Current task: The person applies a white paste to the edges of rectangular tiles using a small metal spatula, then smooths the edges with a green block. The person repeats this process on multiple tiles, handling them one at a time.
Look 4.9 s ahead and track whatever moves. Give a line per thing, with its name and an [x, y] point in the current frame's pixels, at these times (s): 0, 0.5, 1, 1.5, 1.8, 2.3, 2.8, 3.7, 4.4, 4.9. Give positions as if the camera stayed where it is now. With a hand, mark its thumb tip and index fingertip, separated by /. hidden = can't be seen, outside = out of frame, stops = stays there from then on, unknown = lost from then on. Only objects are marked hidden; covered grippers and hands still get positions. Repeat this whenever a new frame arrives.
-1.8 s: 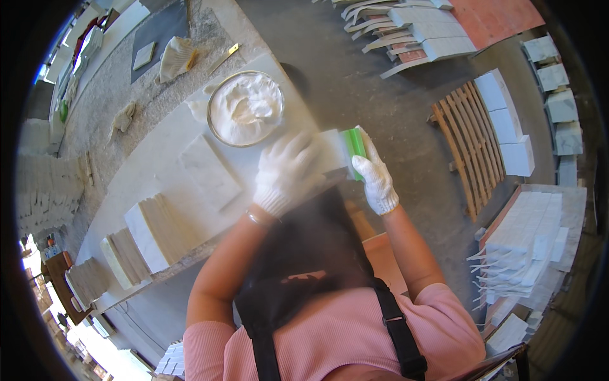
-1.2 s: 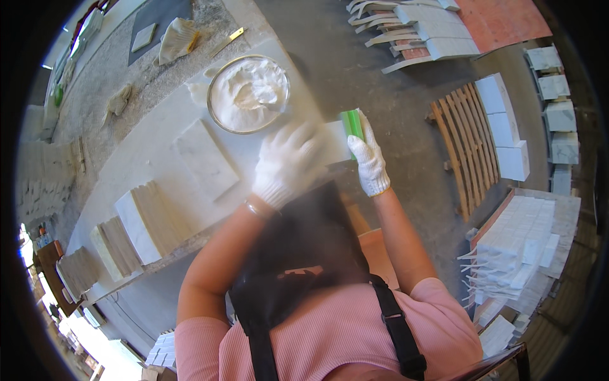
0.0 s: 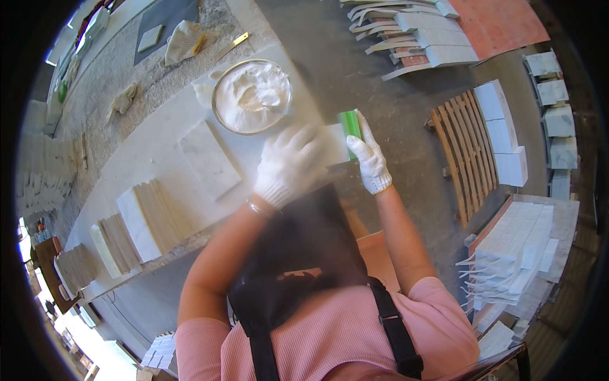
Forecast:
green sanding block: [350, 130] [358, 149] [354, 151] [353, 134] [367, 136] [359, 137] [357, 123] [363, 123] [355, 117] [361, 118]
white rectangular marble tile: [324, 148] [323, 148] [321, 149] [323, 147] [323, 147] [328, 160] stops
left hand: [321, 173]/[322, 136] [321, 171]/[321, 137] [324, 173]/[321, 137] [326, 171]/[322, 139] [335, 168]/[324, 139] [330, 165]/[323, 136] stops
right hand: [350, 143]/[357, 113] [359, 161]/[360, 131] [353, 169]/[363, 129] [353, 150]/[360, 118] [375, 141]/[371, 124] [356, 141]/[371, 123] [355, 130]/[367, 113] [361, 128]/[370, 112] [345, 131]/[369, 108] [358, 123]/[374, 106]

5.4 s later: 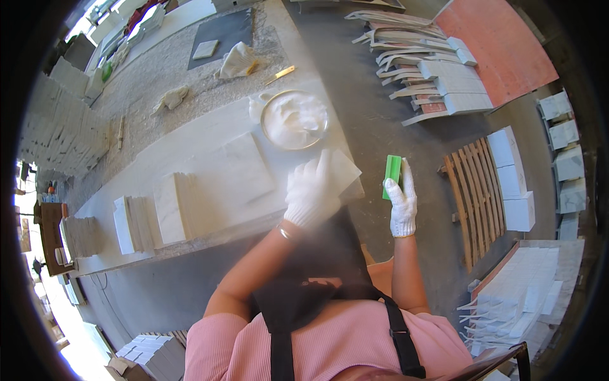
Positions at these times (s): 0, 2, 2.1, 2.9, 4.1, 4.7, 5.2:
green sanding block: [392, 173] [316, 171] stops
white rectangular marble tile: [335, 175] [317, 236] [317, 237] [315, 232] [301, 237] [288, 234] [276, 191]
left hand: [337, 192]/[327, 151] [313, 269]/[288, 207] [314, 271]/[290, 208] [307, 265]/[305, 209] [295, 232]/[297, 219] [283, 230]/[284, 222] [268, 190]/[270, 178]
right hand: [389, 181]/[401, 161] [324, 259]/[346, 205] [323, 257]/[347, 206] [344, 237]/[346, 210] [318, 238]/[312, 220] [317, 212]/[310, 207] [342, 150]/[344, 139]

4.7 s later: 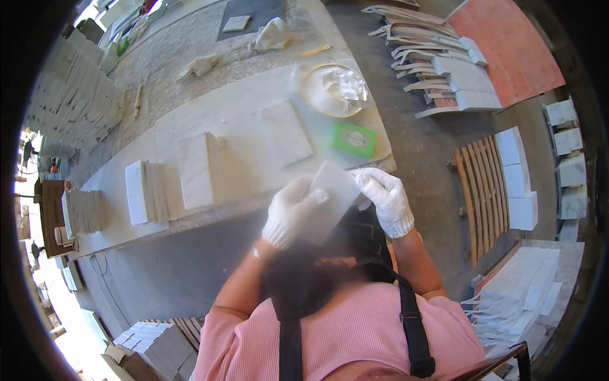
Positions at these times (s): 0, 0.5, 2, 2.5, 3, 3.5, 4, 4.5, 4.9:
white rectangular marble tile: [327, 200] [316, 156] [318, 130] stops
small metal spatula: [353, 91] [353, 91] [351, 88] [344, 90] [343, 91] [341, 91] [350, 94] [346, 84] [361, 85]
left hand: [324, 194]/[322, 188] [310, 154]/[308, 144] [313, 120]/[313, 119] stops
right hand: [359, 177]/[349, 174] [384, 119]/[384, 110] [363, 94]/[358, 90] [359, 99]/[352, 92] [360, 102]/[355, 92] [358, 100]/[353, 93] [366, 102]/[362, 95] [356, 87]/[357, 74] [299, 81]/[288, 71]

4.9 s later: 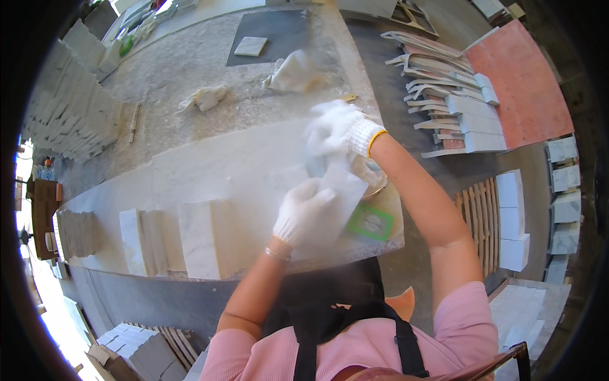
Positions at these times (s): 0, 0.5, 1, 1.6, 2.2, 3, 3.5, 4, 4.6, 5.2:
white rectangular marble tile: [337, 200] [335, 203] [336, 203] [337, 203] [337, 203] [339, 202] [335, 201] [336, 165] [330, 197] [332, 198]
small translucent white bottle: [315, 140] [396, 165] [393, 186] [392, 185] [391, 184] [296, 127] [297, 135] stops
left hand: [330, 194]/[331, 186] [332, 194]/[332, 188] [332, 194]/[332, 188] [333, 195]/[332, 188] [333, 195]/[332, 188] [332, 198]/[333, 192] [331, 191]/[330, 188] [327, 167]/[321, 147] [326, 190]/[326, 179] [328, 190]/[327, 179]
right hand: [319, 140]/[306, 123] [390, 180]/[388, 155] [391, 195]/[388, 181] [389, 193]/[386, 178] [391, 193]/[383, 177] [296, 132]/[296, 121] [358, 133]/[356, 121] [382, 167]/[378, 156] [388, 163]/[383, 156] [387, 177]/[383, 164]

